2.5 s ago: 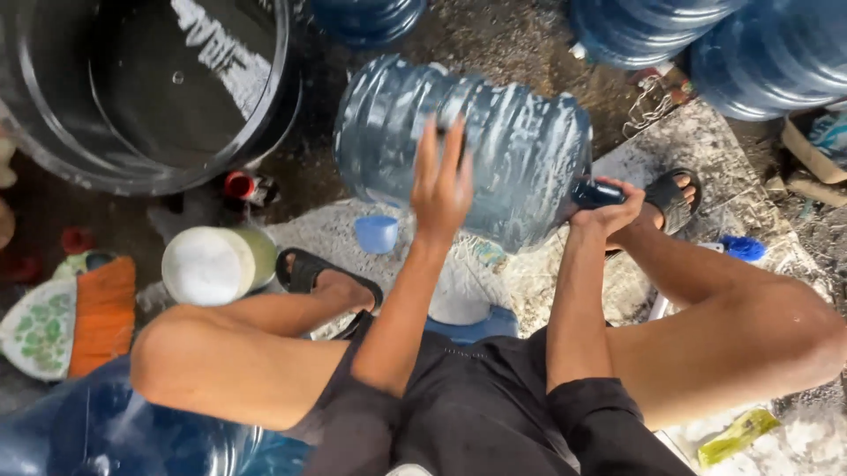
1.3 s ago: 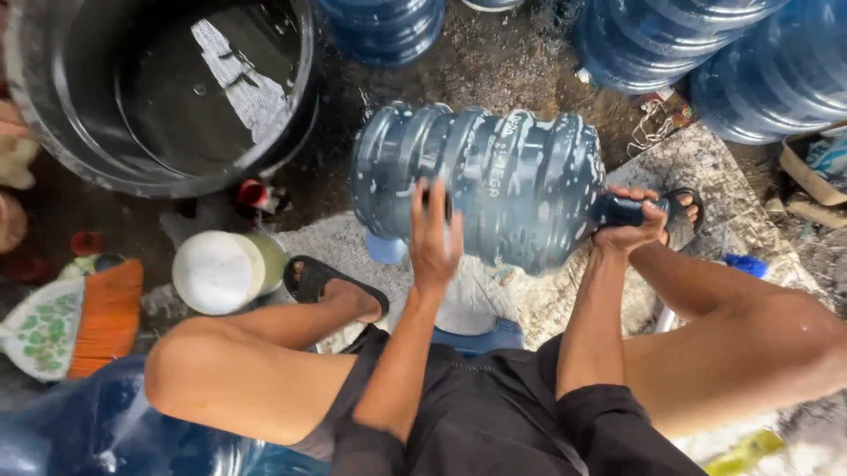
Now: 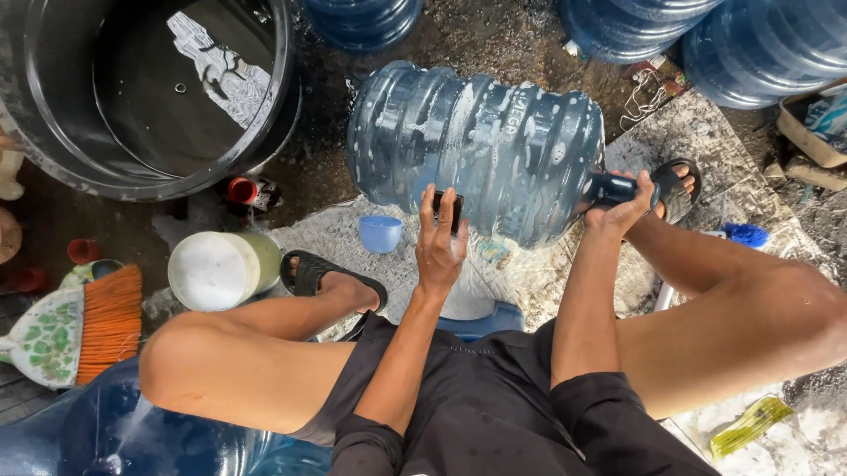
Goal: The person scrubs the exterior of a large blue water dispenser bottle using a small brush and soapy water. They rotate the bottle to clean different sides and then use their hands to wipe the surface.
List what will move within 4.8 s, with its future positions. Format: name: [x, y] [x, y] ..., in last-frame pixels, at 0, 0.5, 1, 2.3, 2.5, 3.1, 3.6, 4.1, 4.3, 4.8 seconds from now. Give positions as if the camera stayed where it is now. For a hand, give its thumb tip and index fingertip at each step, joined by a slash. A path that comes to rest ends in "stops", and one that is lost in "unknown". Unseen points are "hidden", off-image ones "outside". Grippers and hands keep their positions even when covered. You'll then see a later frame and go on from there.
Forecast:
large soapy blue water bottle: [476, 156] [478, 165] [477, 170] [498, 170] [487, 171] [476, 171] [484, 169] [490, 150] [487, 142] [493, 136]
small dark scrub brush: [447, 210] [446, 206] [440, 182] [460, 207] [454, 121] [432, 128] [477, 178] [496, 223] [532, 124] [495, 134]
left hand: [464, 222]/[453, 189] [464, 213]/[456, 184] [455, 186]/[445, 155] [477, 212]/[464, 173] [465, 137]/[453, 94] [465, 154]/[447, 114] [486, 189]/[476, 153] [515, 224]/[506, 197] [543, 152]/[535, 113] [508, 151]/[499, 116]
right hand: [648, 172]/[627, 175] [634, 187]/[623, 189] [646, 171]/[642, 175] [670, 161]/[665, 162] [660, 169]/[655, 166] [659, 173]/[665, 170] [673, 163]/[657, 167] [662, 166]/[659, 170] [662, 171]/[656, 176] [653, 180]/[647, 187]

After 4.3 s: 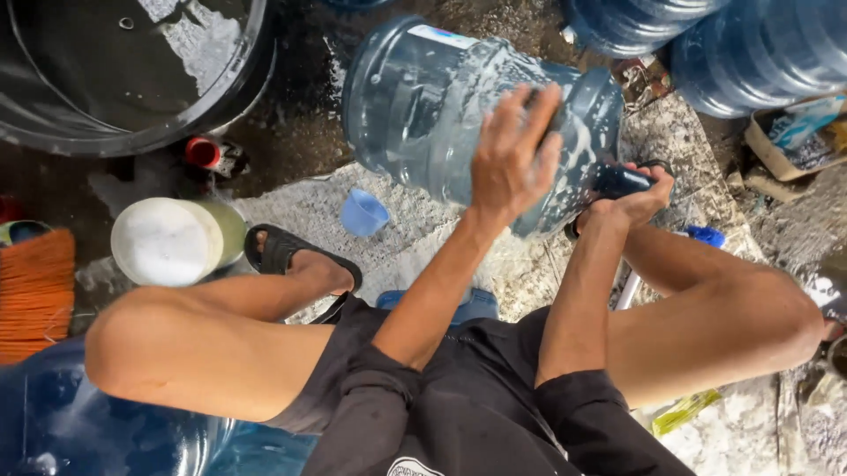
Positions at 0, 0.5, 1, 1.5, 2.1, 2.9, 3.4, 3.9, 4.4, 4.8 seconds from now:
large soapy blue water bottle: [483, 124] [487, 119] [479, 116] [477, 126] [505, 151] [533, 137] [536, 135] [538, 129] [539, 142] [539, 138]
small dark scrub brush: [541, 111] [502, 117] [443, 200] [365, 180] [299, 186] [217, 194] [436, 161] [436, 169] [457, 165] [450, 170]
left hand: [549, 141]/[547, 99] [513, 137]/[509, 98] [456, 209]/[437, 181] [378, 180]/[344, 160] [204, 267]/[198, 242] [229, 174]/[235, 180] [450, 169]/[427, 133] [452, 176]/[426, 136] [465, 159]/[466, 115] [458, 167]/[461, 126]
right hand: [655, 170]/[648, 175] [643, 178]/[635, 185] [606, 199]/[594, 197] [602, 177]/[587, 188] [636, 142]/[631, 156] [526, 130]/[538, 108] [513, 124]/[539, 99] [517, 123]/[542, 99] [523, 135]/[546, 112] [518, 124]/[541, 103]

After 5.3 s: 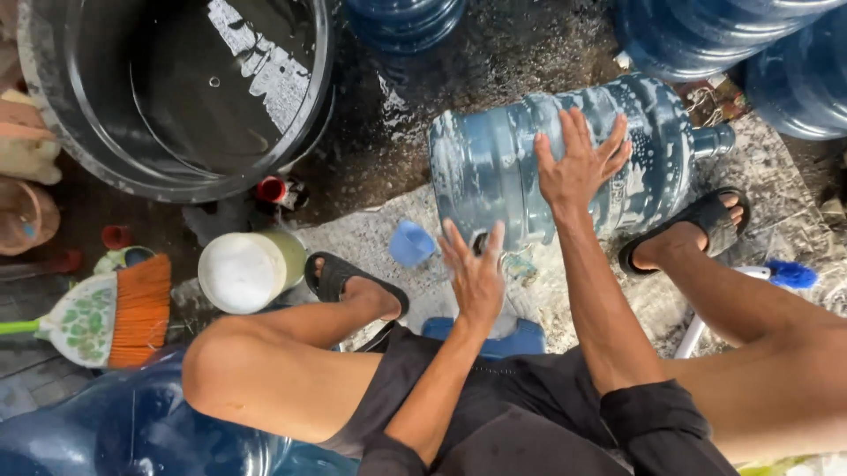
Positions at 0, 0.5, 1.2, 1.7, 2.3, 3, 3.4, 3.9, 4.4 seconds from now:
large soapy blue water bottle: [562, 161] [566, 177] [568, 188] [564, 187] [566, 179] stops
small dark scrub brush: [478, 246] [451, 176] [517, 156] [529, 177] [521, 179] [520, 181] [522, 179] [519, 174] [518, 183]
left hand: [491, 248]/[495, 217] [469, 184]/[436, 141] [533, 164]/[527, 115] [547, 189]/[549, 144] [535, 191]/[533, 154] [535, 193]/[531, 151] [536, 193]/[528, 151] [536, 190]/[529, 146] [533, 198]/[525, 156]
right hand: [537, 138]/[563, 115] [553, 151]/[575, 128] [583, 173]/[592, 159] [585, 169]/[593, 154] [587, 144]/[595, 132] [587, 143]/[593, 131] [587, 135]/[596, 124] stops

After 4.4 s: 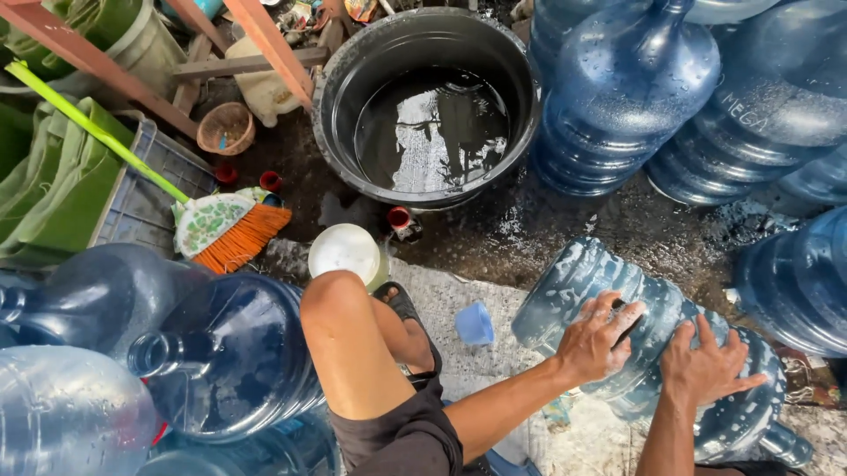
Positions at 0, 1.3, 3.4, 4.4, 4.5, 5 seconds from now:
large soapy blue water bottle: [648, 346] [651, 346] [668, 327] [663, 326] [673, 314] [632, 340]
small dark scrub brush: [621, 320] [641, 310] [629, 288] [547, 283] [556, 258] [528, 266]
left hand: [626, 339]/[639, 303] [666, 321]/[667, 283] [631, 302]/[654, 265] [562, 284]/[554, 251] [566, 266]/[557, 232] [555, 270]/[535, 234]
right hand: [690, 322]/[698, 319] [686, 328]/[700, 324] [714, 299]/[720, 293] [814, 352]/[833, 355] [818, 401]/[837, 417] [763, 374]/[766, 386]

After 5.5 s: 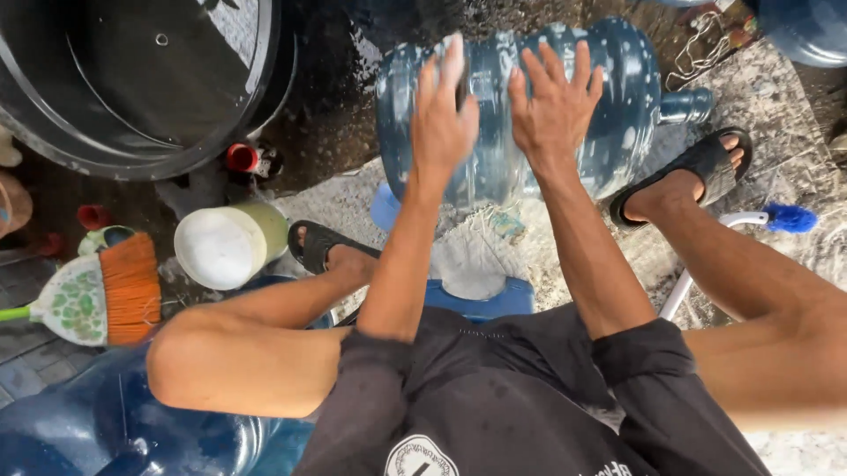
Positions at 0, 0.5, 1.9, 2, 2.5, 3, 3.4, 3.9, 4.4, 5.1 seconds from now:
large soapy blue water bottle: [521, 114] [519, 114] [513, 84] [516, 83] [516, 83] [505, 92] [506, 94] [506, 129] [500, 129] [524, 138]
small dark scrub brush: [457, 82] [457, 116] [505, 99] [471, 168] [485, 176] [568, 112] [574, 92] [535, 211] [546, 191] [403, 178]
left hand: [472, 105]/[457, 59] [473, 120]/[462, 76] [511, 110]/[520, 67] [495, 161]/[496, 137] [491, 179]/[499, 160] [576, 121]/[588, 86] [572, 112]/[589, 72] [549, 212]/[556, 186] [554, 202]/[574, 170] [434, 179]/[386, 147]
right hand: [514, 79]/[524, 57] [510, 48]/[519, 34] outside/[544, 30] outside/[552, 37] [544, 7]/[548, 21] [589, 54]/[576, 26] [574, 49]/[571, 25] [621, 120]/[642, 101] [615, 126]/[634, 102] [534, 79]/[540, 38]

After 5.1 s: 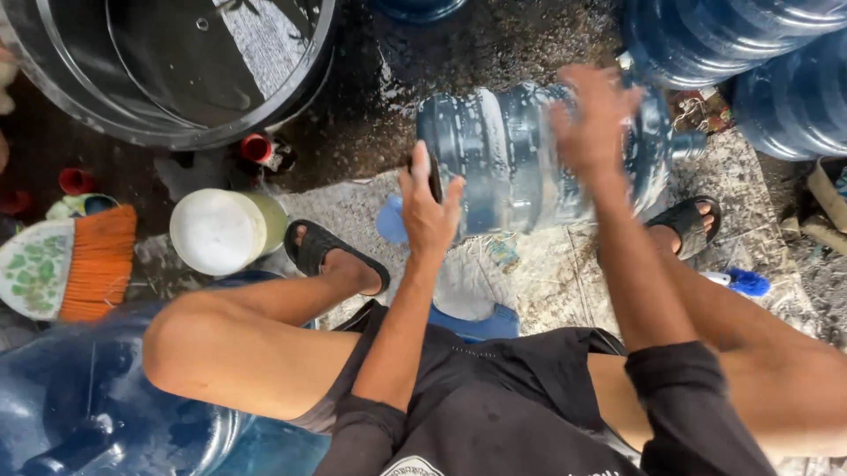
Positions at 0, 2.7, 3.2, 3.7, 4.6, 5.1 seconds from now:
large soapy blue water bottle: [545, 156] hidden hidden [518, 122] [533, 177] [535, 181]
small dark scrub brush: [430, 175] [422, 179] [446, 203] [421, 129] [390, 139] [465, 143]
left hand: [458, 180]/[419, 143] [442, 172]/[426, 148] [440, 203]/[462, 174] [435, 139]/[410, 102] [417, 142]/[380, 100] [469, 159]/[465, 133]

